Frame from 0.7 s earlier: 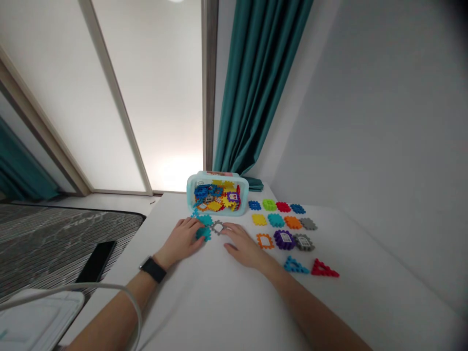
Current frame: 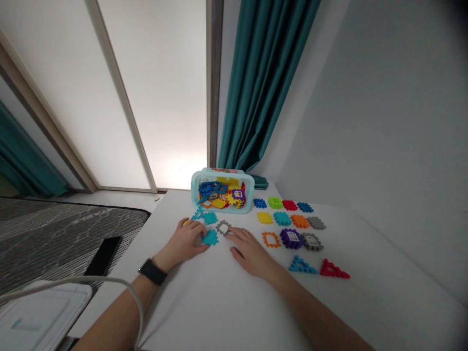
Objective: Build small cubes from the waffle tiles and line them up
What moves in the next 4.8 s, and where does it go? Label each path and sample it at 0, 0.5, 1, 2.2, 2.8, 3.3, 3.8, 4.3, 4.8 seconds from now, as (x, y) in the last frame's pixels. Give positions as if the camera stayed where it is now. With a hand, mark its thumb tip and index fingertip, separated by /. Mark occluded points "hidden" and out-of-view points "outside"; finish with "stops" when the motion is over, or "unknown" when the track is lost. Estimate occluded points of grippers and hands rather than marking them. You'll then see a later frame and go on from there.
teal square waffle tile: (210, 238) (213, 240) (211, 237) (222, 237) (222, 238) (222, 240) (222, 241) (224, 235) (223, 234)
left hand: (207, 246)/(204, 239) (209, 249)/(205, 243) (208, 246)/(207, 238) (215, 246)/(216, 229) (215, 247)/(216, 231) (215, 249)/(216, 232) (214, 249)/(217, 231) (213, 243)/(216, 232) (216, 246)/(218, 231)

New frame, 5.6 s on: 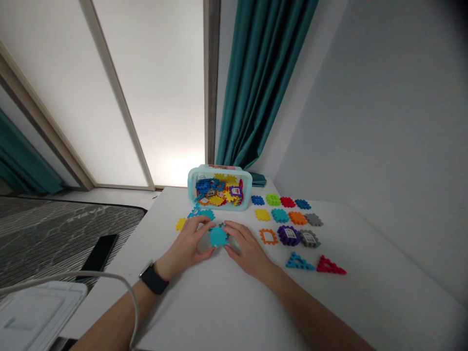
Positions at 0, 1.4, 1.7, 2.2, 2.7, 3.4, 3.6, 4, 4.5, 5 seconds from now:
teal square waffle tile: (218, 237) (222, 233) (223, 232) (236, 223) (273, 212) (282, 213) stops
left hand: (211, 247)/(217, 226) (213, 243)/(215, 225) (215, 242)/(216, 224) (228, 233)/(229, 215) (266, 221)/(267, 205) (275, 217)/(277, 210) (278, 221)/(278, 212) stops
right hand: (228, 245)/(221, 230) (230, 243)/(224, 231) (231, 243)/(226, 232) (244, 234)/(238, 229) (281, 221)/(277, 215) (290, 218)/(287, 213) stops

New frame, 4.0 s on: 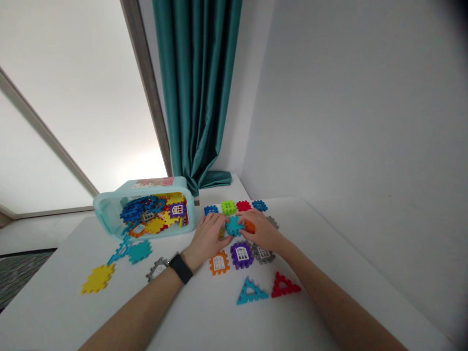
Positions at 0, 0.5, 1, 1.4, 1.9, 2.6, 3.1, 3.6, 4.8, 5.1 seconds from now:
teal square waffle tile: (140, 251) (140, 251) (140, 251) (140, 251) (140, 251) (140, 251) (140, 251) (140, 251) (146, 266) (146, 268)
light blue triangular waffle tile: (121, 251) (121, 251) (121, 251) (121, 251) (121, 251) (121, 251) (121, 251) (121, 251) (123, 259) (130, 257)
left hand: (229, 238)/(229, 227) (229, 238)/(229, 229) (230, 237)/(230, 229) (229, 237)/(229, 230) (230, 236)/(230, 227) (209, 248)/(214, 236) (156, 262)/(164, 247) (100, 265)/(109, 254) (120, 268)/(120, 257) (126, 268)/(124, 261)
right hand: (242, 232)/(238, 228) (242, 233)/(238, 229) (242, 234)/(238, 229) (242, 234)/(238, 229) (243, 233)/(239, 228) (235, 238)/(225, 230) (198, 256)/(187, 252) (151, 282)/(142, 267) (152, 300)/(141, 278) (152, 301)/(140, 282)

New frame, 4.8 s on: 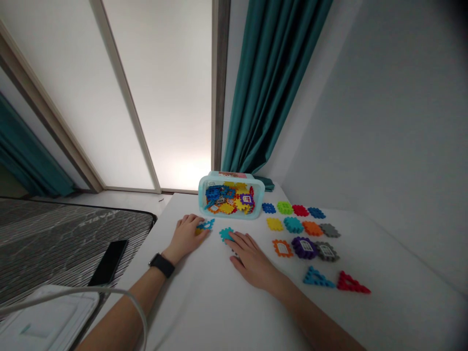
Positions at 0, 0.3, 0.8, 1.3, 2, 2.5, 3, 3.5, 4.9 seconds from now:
light blue triangular waffle tile: (207, 225) (211, 226) (231, 230) (234, 241) (234, 237) (237, 236) (235, 239) (233, 239) (312, 272)
left hand: (207, 231)/(205, 224) (209, 232)/(207, 228) (225, 233)/(226, 226) (234, 253)/(236, 242) (225, 241)/(229, 237) (227, 241)/(228, 238) (231, 247)/(231, 234) (232, 246)/(232, 237) (308, 283)/(311, 268)
right hand: (234, 258)/(223, 241) (234, 259)/(224, 243) (244, 250)/(238, 230) (249, 246)/(240, 242) (245, 242)/(241, 241) (247, 243)/(243, 235) (244, 247)/(241, 241) (242, 253)/(233, 243) (323, 281)/(315, 276)

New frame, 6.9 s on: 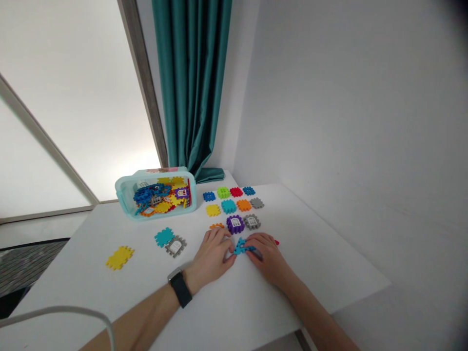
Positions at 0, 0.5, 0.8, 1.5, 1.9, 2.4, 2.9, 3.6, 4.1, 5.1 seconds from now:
left hand: (232, 256)/(233, 255) (231, 257)/(232, 257) (231, 257)/(232, 257) (231, 257)/(232, 256) (231, 258)/(232, 256) (232, 257)/(231, 257) (231, 257)/(232, 256) (230, 255)/(228, 250) (183, 254)/(186, 249) (125, 251)/(126, 239)
right hand: (249, 251)/(243, 249) (248, 251)/(243, 250) (249, 251)/(243, 250) (252, 253)/(245, 249) (254, 251)/(249, 251) (255, 251)/(250, 252) (255, 251)/(250, 252) (250, 251)/(240, 244) (213, 252)/(200, 247) (174, 267)/(163, 251)

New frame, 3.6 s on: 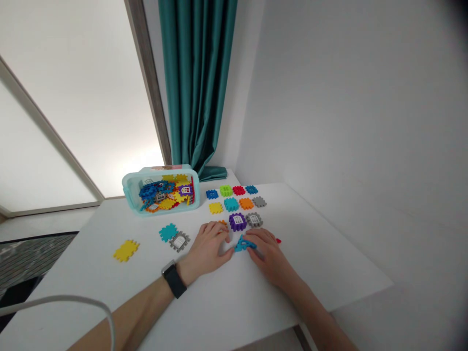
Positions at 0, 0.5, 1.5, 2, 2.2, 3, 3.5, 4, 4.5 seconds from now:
yellow square waffle tile: (126, 251) (126, 251) (124, 250) (142, 244) (149, 244) (164, 243) (165, 241) (165, 243) (169, 235)
left hand: (231, 251)/(229, 246) (187, 248)/(189, 244) (131, 245)/(132, 233) (140, 257)/(148, 237) (149, 257)/(155, 239) (159, 254)/(161, 253) (161, 251)/(159, 233) (158, 255)/(161, 236) (160, 244)/(163, 234)
right hand: (251, 248)/(242, 241) (215, 247)/(202, 242) (177, 261)/(167, 245) (178, 262)/(167, 246) (178, 261)/(167, 246) (173, 243)/(173, 228) (174, 241)/(173, 229) (174, 244)/(169, 234) (179, 237)/(180, 227)

